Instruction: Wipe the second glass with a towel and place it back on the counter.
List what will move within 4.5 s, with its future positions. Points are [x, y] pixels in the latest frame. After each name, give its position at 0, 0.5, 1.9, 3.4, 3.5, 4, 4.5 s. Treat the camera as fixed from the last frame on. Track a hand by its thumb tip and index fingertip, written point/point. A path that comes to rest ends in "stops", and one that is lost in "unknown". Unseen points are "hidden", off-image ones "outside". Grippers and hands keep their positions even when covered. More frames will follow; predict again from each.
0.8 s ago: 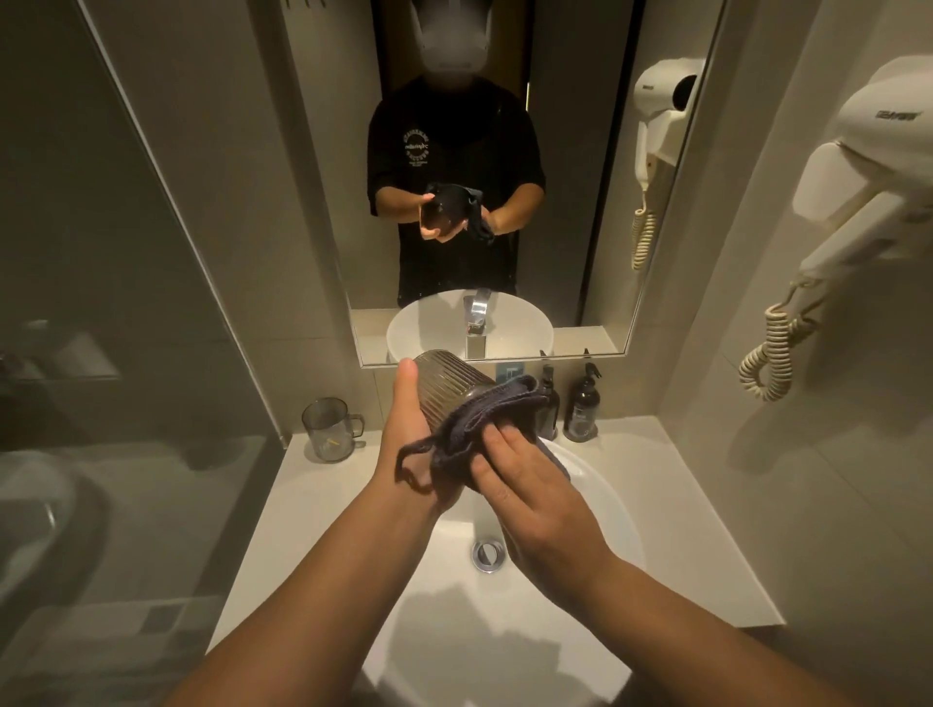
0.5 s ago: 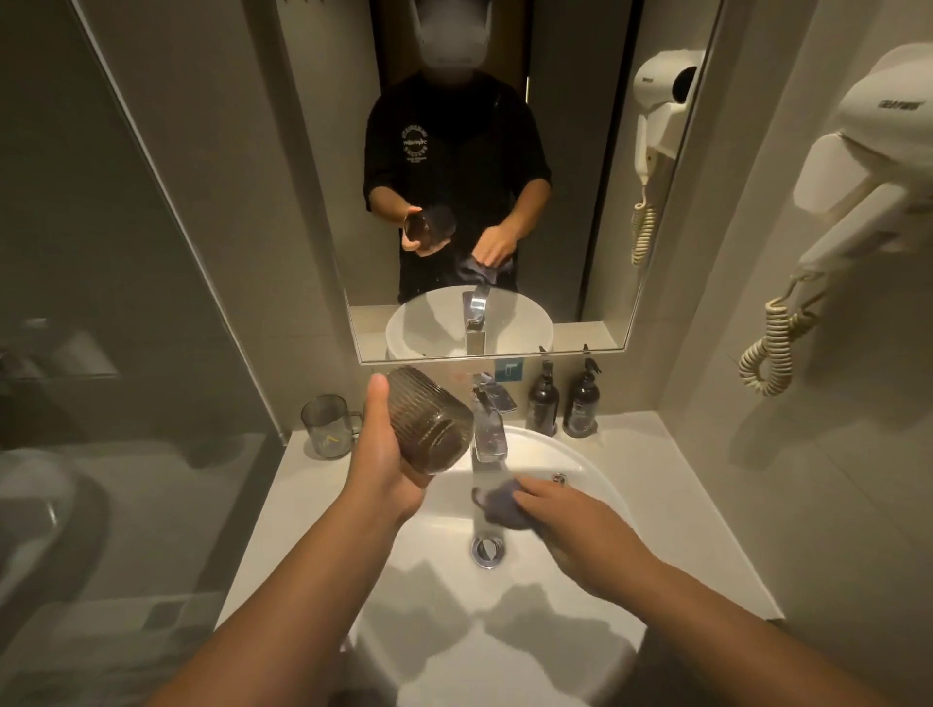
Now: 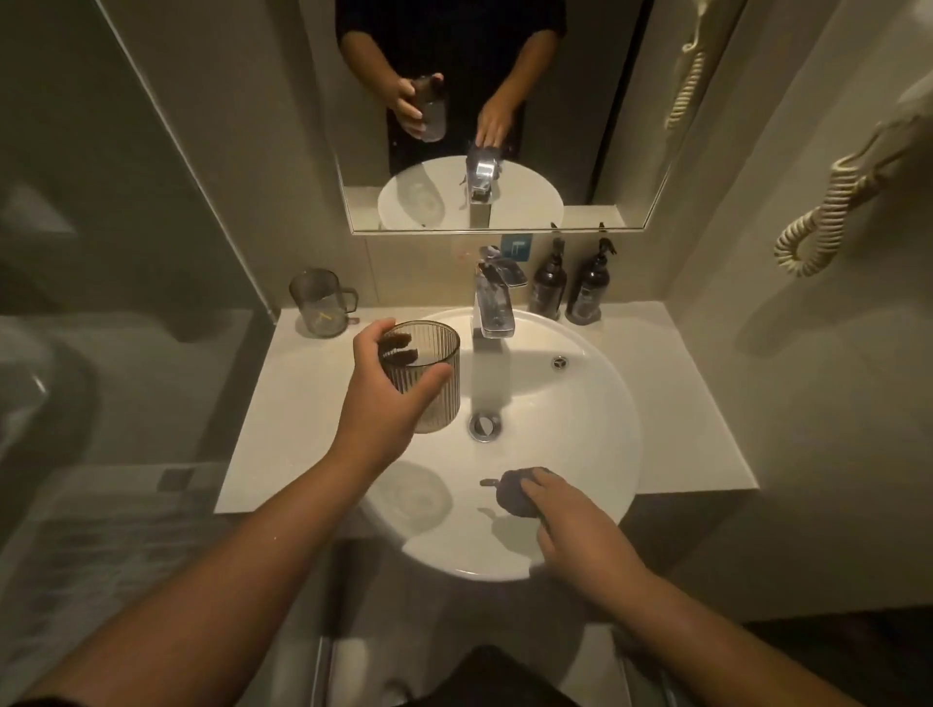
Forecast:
ribbed smoky glass tumbler: [426, 375] [416, 450] [384, 277] [384, 290] [395, 287] stops
small dark towel: [515, 493] [495, 539] hidden hidden hidden hidden hidden
smoky glass mug with handle: [319, 303] [319, 303] [319, 303] [319, 303] [319, 303] [329, 305] [339, 304]
left hand: [445, 365]/[398, 321] [438, 466]/[398, 395] [389, 291]/[372, 260] [346, 321]/[345, 317] [317, 316]/[316, 313] [303, 312]/[314, 288] [311, 305]/[322, 277]
right hand: [534, 515]/[516, 475] [449, 589]/[484, 514] [382, 297]/[390, 253] [385, 284]/[384, 268] [360, 287]/[353, 274] [345, 300]/[346, 302] [338, 315]/[354, 300]

